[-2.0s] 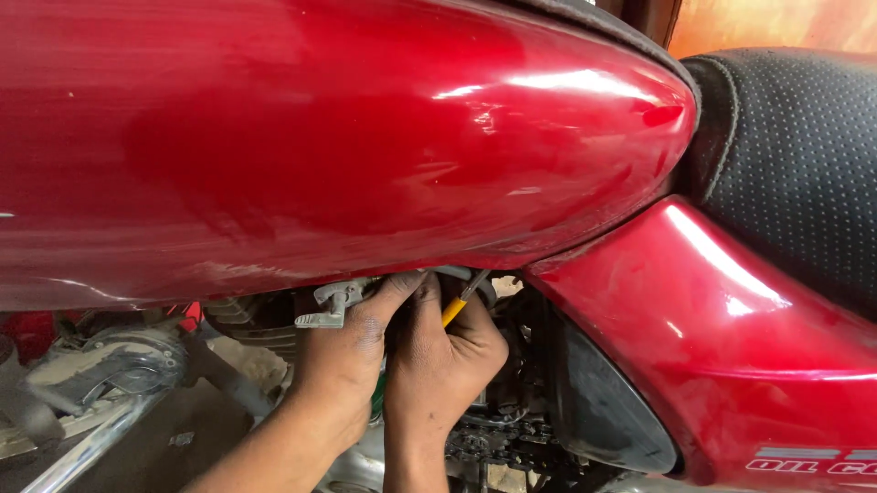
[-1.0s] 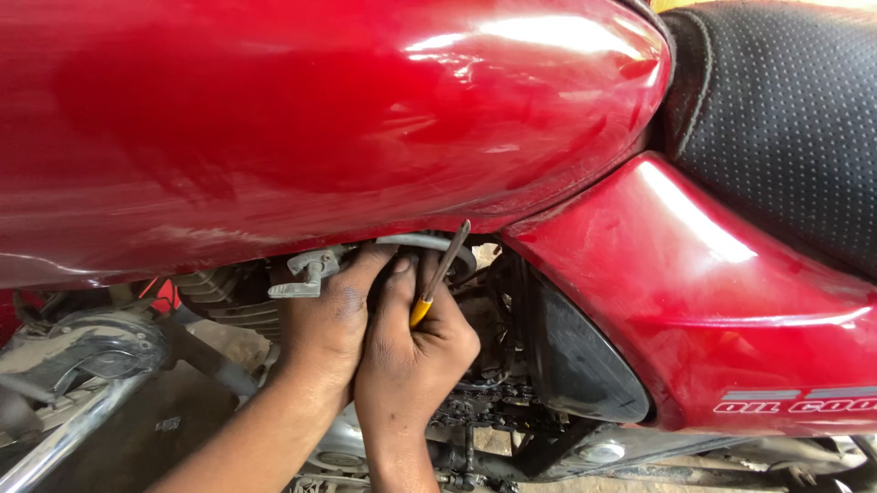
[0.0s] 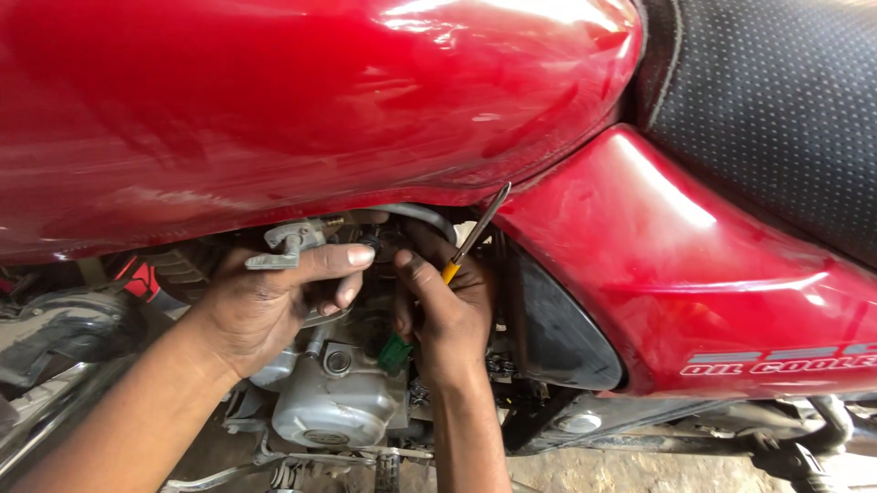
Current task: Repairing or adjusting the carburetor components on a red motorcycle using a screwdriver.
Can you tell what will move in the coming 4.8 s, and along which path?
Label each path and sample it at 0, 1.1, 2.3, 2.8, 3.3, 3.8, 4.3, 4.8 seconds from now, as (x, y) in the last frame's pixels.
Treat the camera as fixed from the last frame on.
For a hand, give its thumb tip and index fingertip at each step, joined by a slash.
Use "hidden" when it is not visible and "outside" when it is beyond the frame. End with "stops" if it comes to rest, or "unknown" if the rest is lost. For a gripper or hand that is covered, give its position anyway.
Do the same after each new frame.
green-handled screwdriver with yellow sleeve: (441, 283) (414, 304) (346, 327) (321, 337) (330, 343) (340, 345) (349, 349) (357, 349)
left hand: (358, 253)/(327, 262) (356, 226)/(311, 229) (338, 227)/(299, 238) (334, 228)/(308, 236) (346, 223)/(312, 257) (338, 229)/(311, 233) (332, 230)/(295, 248) (332, 230)/(291, 252)
right hand: (405, 255)/(393, 238) (389, 275)/(402, 229) (380, 291)/(340, 310) (366, 279)/(321, 304) (393, 257)/(345, 285) (381, 278)/(343, 293) (386, 275)/(348, 290) (390, 275)/(359, 293)

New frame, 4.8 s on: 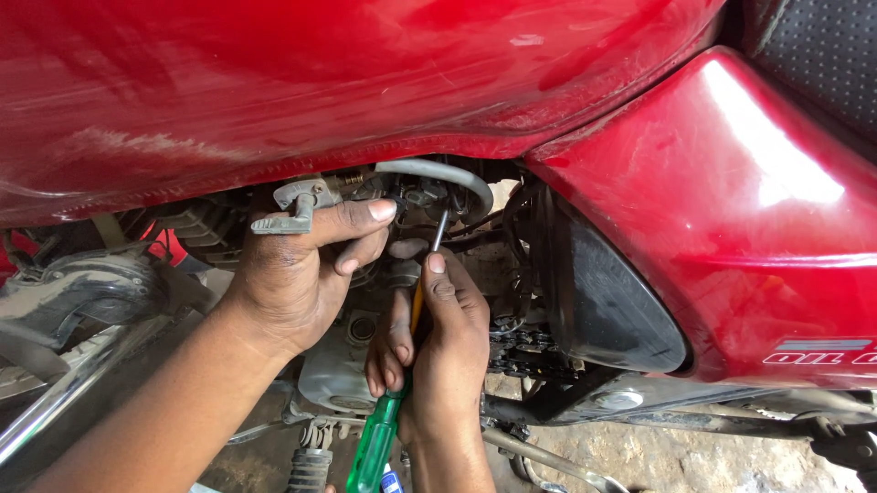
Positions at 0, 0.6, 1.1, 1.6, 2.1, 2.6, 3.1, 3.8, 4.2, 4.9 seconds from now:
green-handled screwdriver with yellow sleeve: (407, 338) (405, 324) (404, 318) (393, 336) (411, 320) (407, 316) (386, 339) (409, 326) (408, 313) (434, 293)
left hand: (383, 207)/(338, 232) (379, 205)/(341, 213) (382, 203)/(340, 219) (384, 205)/(333, 225) (388, 199)/(350, 226) (387, 205)/(336, 236) (384, 199)/(337, 229) (390, 205)/(358, 198) (391, 197)/(357, 209) (371, 200)/(306, 231)
right hand: (443, 257)/(408, 277) (427, 266)/(400, 267) (415, 266)/(393, 269) (428, 271)/(392, 273) (435, 271)/(406, 293) (424, 265)/(395, 285) (416, 271)/(393, 277) (452, 256)/(385, 246) (444, 256)/(394, 275) (469, 232)/(403, 235)

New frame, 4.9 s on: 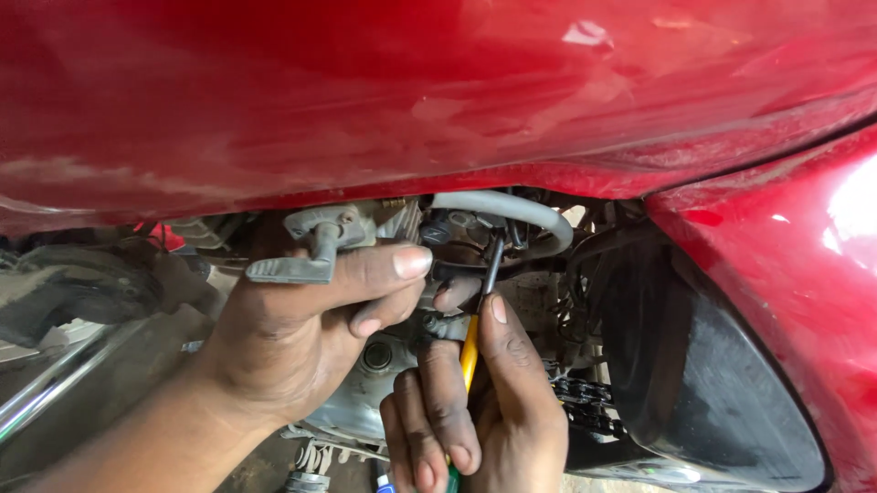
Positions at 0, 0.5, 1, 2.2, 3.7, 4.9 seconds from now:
green-handled screwdriver with yellow sleeve: (465, 373) (429, 377) (456, 364) (458, 371) (396, 474) (458, 475)
left hand: (410, 257)/(328, 283) (405, 262)/(345, 283) (291, 229)/(360, 240) (292, 210)/(330, 229) (236, 184)/(284, 216) (261, 240)/(351, 214)
right hand: (517, 305)/(439, 296) (492, 320)/(417, 305) (506, 296)/(434, 299) (509, 304)/(441, 303) (400, 333)/(380, 383) (406, 412)/(497, 271)

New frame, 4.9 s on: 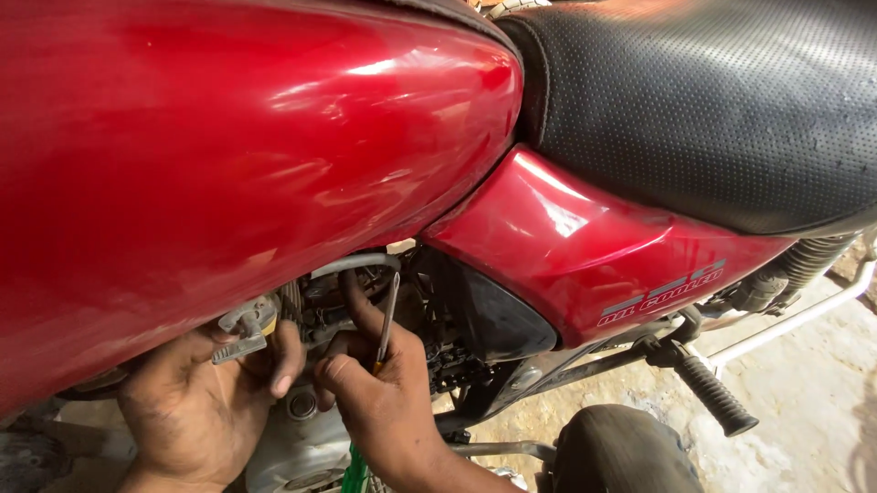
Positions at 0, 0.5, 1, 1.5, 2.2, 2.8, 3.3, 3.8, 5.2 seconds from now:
green-handled screwdriver with yellow sleeve: (375, 383) (396, 356) (395, 353) (395, 358) (402, 357) (405, 383) (383, 399) (382, 386) (402, 460)
left hand: (209, 326)/(249, 288) (219, 348)/(243, 325) (287, 337)/(287, 329) (298, 283)/(274, 279) (294, 297)/(272, 298) (297, 292)/(282, 298) (297, 289)/(282, 298) (316, 309)/(307, 300) (277, 351)/(209, 323)
right hand: (333, 368)/(348, 276) (352, 333)/(334, 286) (350, 331)/(328, 294) (338, 350)/(331, 283) (359, 349)/(329, 292) (367, 344)/(357, 293) (345, 358)/(339, 342) (332, 366)/(346, 296) (375, 421)/(354, 432)

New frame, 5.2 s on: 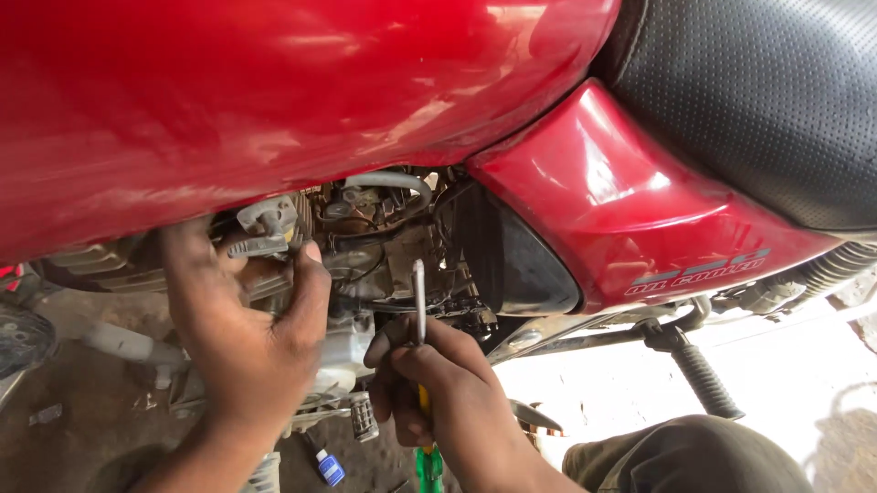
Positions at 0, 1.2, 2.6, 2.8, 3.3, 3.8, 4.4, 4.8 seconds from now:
green-handled screwdriver with yellow sleeve: (423, 392) (381, 331) (369, 328) (368, 325) (367, 324) (371, 327) (361, 328) (372, 328)
left hand: (314, 253)/(248, 205) (390, 244)/(397, 257) (375, 247)/(387, 254) (370, 242)/(382, 261) (375, 244)/(390, 258) (376, 240)/(392, 260) (354, 241)/(370, 262) (370, 233)/(384, 260)
right hand: (401, 349)/(377, 355) (380, 303)/(360, 283) (356, 309)/(357, 274) (355, 307)/(355, 277) (351, 305)/(357, 271) (364, 299)/(355, 275) (354, 297)/(337, 282) (366, 297)/(349, 282)

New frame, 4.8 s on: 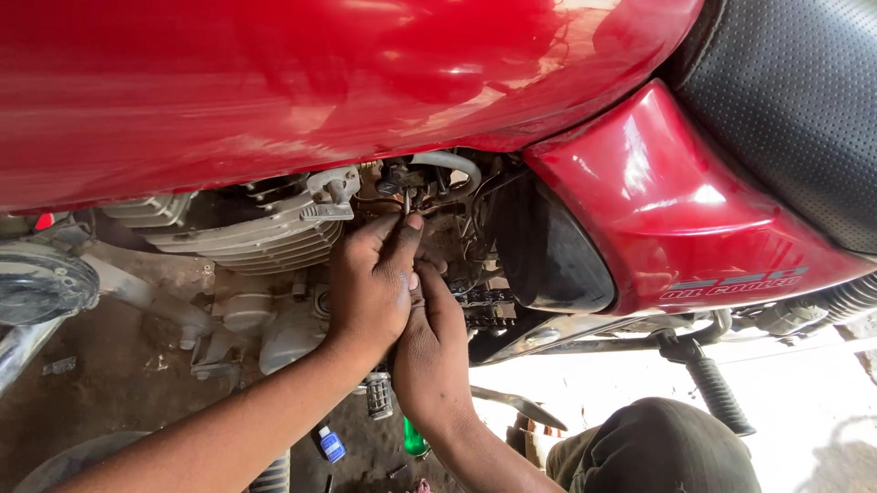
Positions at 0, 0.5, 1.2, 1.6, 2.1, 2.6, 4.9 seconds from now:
green-handled screwdriver with yellow sleeve: (411, 315) (392, 317) (387, 316) (402, 320) (456, 344) (446, 332) hidden
left hand: (419, 219)/(429, 248) (419, 221)/(425, 254) (425, 228)/(419, 250) (433, 220)/(431, 250) (447, 220)/(456, 254) (427, 223)/(442, 232) outside
right hand: (409, 283)/(389, 266) (394, 277)/(372, 261) (389, 297)/(371, 279) (412, 284)/(387, 268) (448, 279)/(409, 277) (432, 276)/(407, 271) outside

